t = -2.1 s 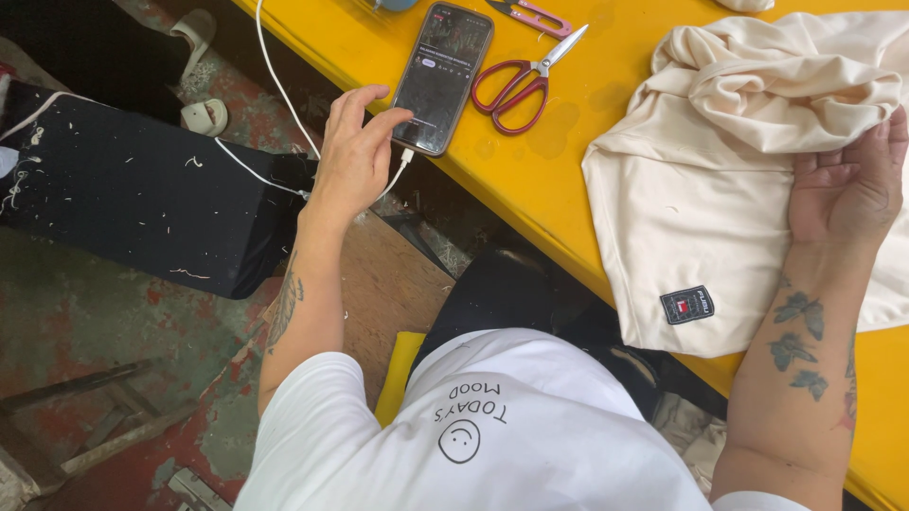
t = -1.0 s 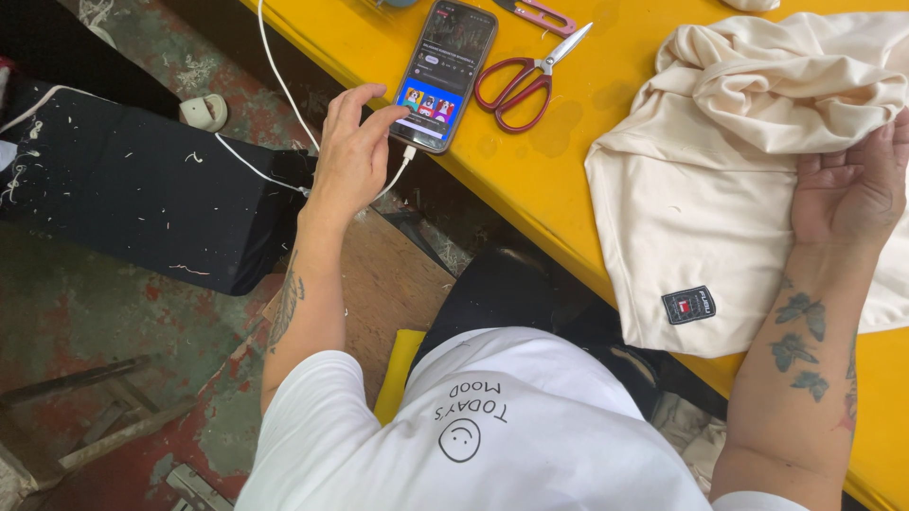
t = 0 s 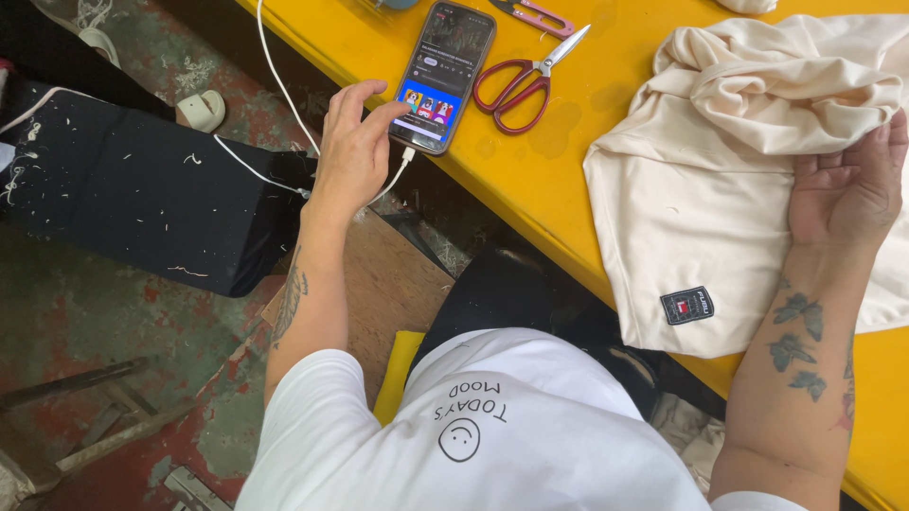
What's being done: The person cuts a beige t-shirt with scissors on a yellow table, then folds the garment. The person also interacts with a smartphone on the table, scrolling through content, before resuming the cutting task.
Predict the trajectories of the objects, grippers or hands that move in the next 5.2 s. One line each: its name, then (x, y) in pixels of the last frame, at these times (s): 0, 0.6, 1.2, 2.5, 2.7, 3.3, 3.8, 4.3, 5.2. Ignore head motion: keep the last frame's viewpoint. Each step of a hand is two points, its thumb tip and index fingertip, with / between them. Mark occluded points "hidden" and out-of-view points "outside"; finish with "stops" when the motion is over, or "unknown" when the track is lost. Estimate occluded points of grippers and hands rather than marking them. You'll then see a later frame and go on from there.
left hand: (381, 124)/(404, 104) (387, 124)/(404, 103) (389, 119)/(406, 100) (393, 121)/(411, 101) (392, 119)/(408, 99) (387, 118)/(407, 102) (394, 92)/(407, 69) (394, 93)/(406, 66) (373, 111)/(393, 98)

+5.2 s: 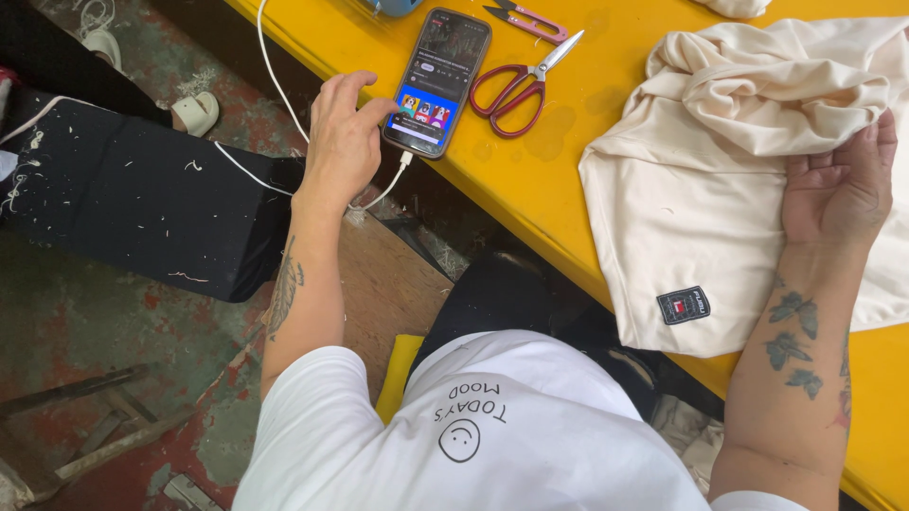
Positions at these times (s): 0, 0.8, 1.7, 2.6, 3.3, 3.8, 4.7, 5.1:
left hand: (371, 118)/(391, 106) (384, 108)/(406, 90) (380, 113)/(406, 83) (391, 110)/(410, 103) (381, 93)/(407, 68) (379, 98)/(403, 78) (392, 105)/(416, 85) (388, 108)/(418, 83)

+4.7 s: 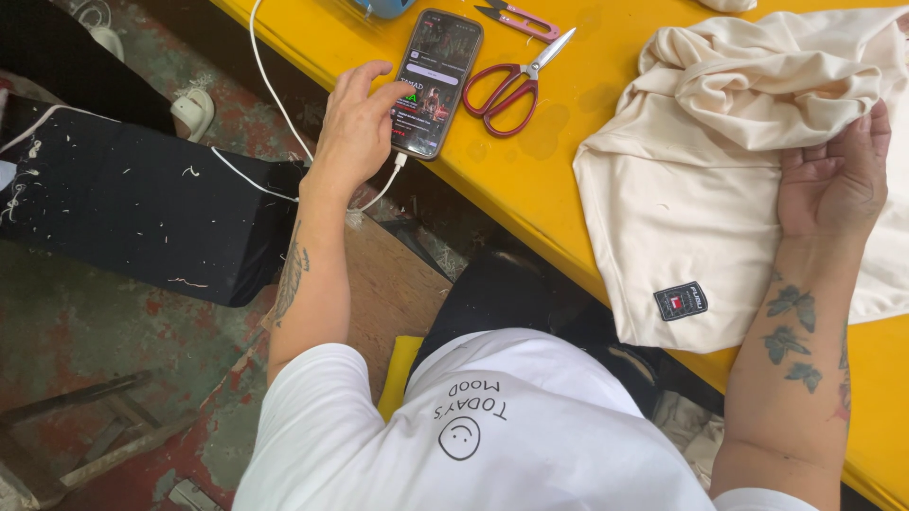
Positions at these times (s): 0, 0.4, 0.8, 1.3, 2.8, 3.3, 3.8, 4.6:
beige t-shirt with black label: (751, 168) (752, 167) (751, 167) (752, 167) (753, 161) (762, 181) (767, 182) (788, 190)
left hand: (385, 109)/(408, 89) (381, 111)/(410, 86) (382, 115)/(407, 102) (390, 90)/(415, 66) (380, 94)/(411, 71) (401, 89)/(430, 62) (415, 88)/(440, 57) (735, 138)/(787, 131)
right hand: (859, 115)/(877, 100) (860, 116)/(876, 101) (861, 115)/(877, 100) (858, 116)/(874, 101) (859, 111)/(875, 97) (839, 110)/(860, 96) (844, 106)/(856, 88) (834, 100)/(841, 86)

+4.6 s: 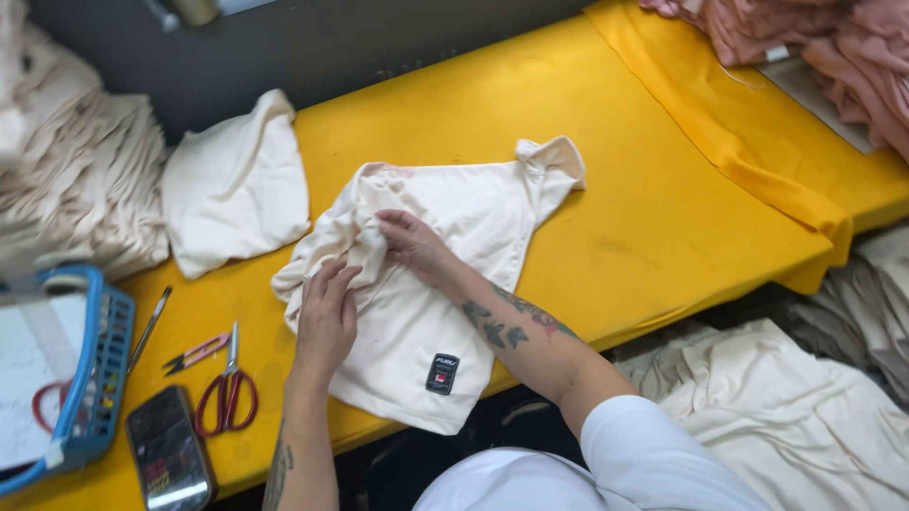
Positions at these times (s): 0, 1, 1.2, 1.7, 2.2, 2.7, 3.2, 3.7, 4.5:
beige t-shirt with black label: (415, 273) (424, 269) (417, 272) (418, 275) (414, 274) (410, 268) (403, 281) (403, 280) (397, 284)
red-handled scissors: (229, 387) (229, 387) (229, 387) (229, 387) (229, 387) (229, 387) (239, 378) (260, 371) (260, 371)
left hand: (348, 294)/(358, 270) (371, 246)/(358, 224) (372, 250)/(356, 224) (366, 266)/(366, 254) (362, 286)/(361, 282) (352, 328)/(357, 317) (271, 387)/(252, 369) (187, 461)/(190, 424) outside
right hand: (380, 225)/(378, 216) (365, 235)/(376, 235) (367, 234)/(376, 231) (391, 225)/(386, 223) (393, 214)/(382, 212) (380, 233)/(377, 229) (375, 236)/(369, 231) stops

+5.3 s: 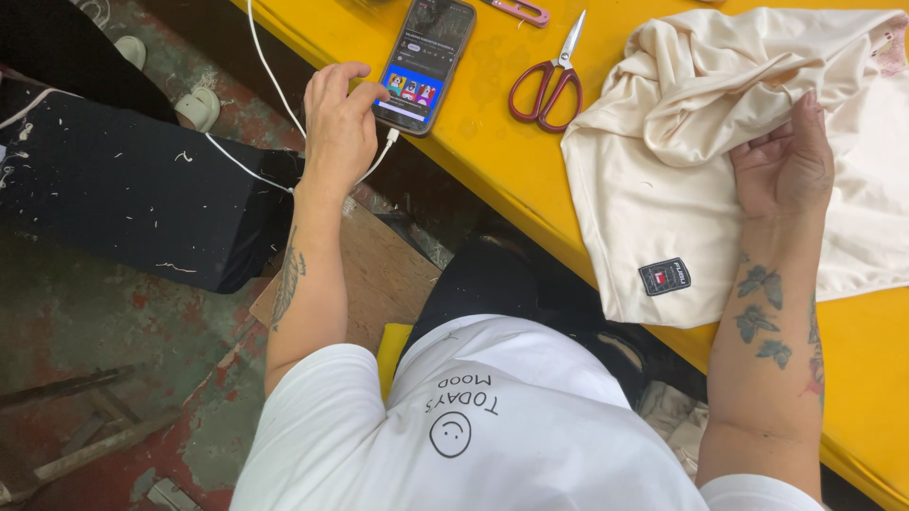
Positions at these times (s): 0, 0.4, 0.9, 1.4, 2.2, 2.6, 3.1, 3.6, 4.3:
beige t-shirt with black label: (731, 156) (736, 158) (756, 171) (772, 181) (792, 188) (806, 182) (806, 182) (803, 184) (781, 186)
red-handled scissors: (552, 80) (552, 80) (552, 80) (556, 83) (651, 105) (651, 98) (657, 97) (656, 99) (560, 69)
left hand: (365, 101)/(380, 93) (378, 112)/(392, 107) (468, 103)/(490, 97) (555, 112)/(539, 84) (606, 130)/(644, 83) (607, 102)/(643, 79) (615, 97)/(644, 78) (612, 102)/(644, 76) (546, 84)/(539, 54)
right hand: (807, 93)/(796, 79) (806, 93)/(800, 80) (803, 95)/(811, 105) (828, 99)/(805, 82) (789, 94)/(778, 89) (790, 92)/(781, 91) (792, 93)/(782, 94) (794, 92)/(784, 92) (866, 89)/(827, 78)

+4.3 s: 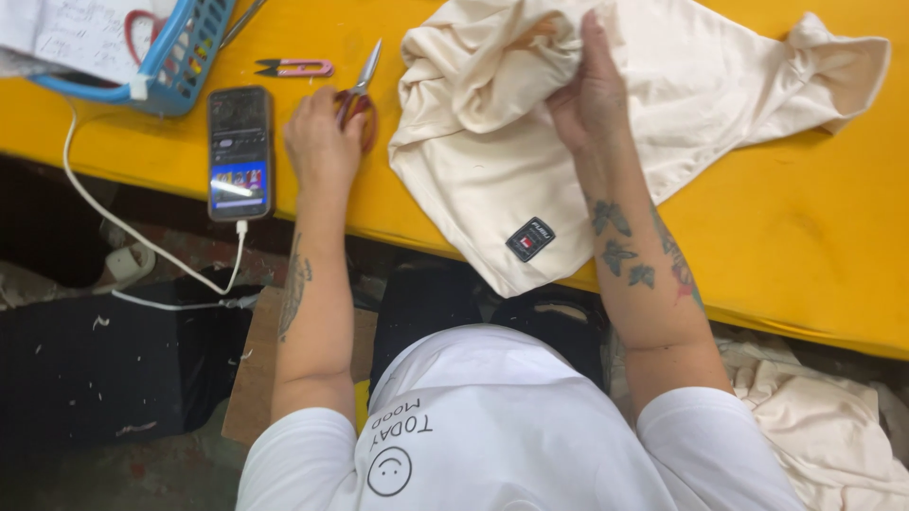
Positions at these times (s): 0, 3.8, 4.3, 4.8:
beige t-shirt with black label: (579, 116) hidden hidden (533, 91)
red-handled scissors: (355, 102) (341, 117) stops
left hand: (359, 118)/(336, 96) outside outside (459, 173)/(453, 138)

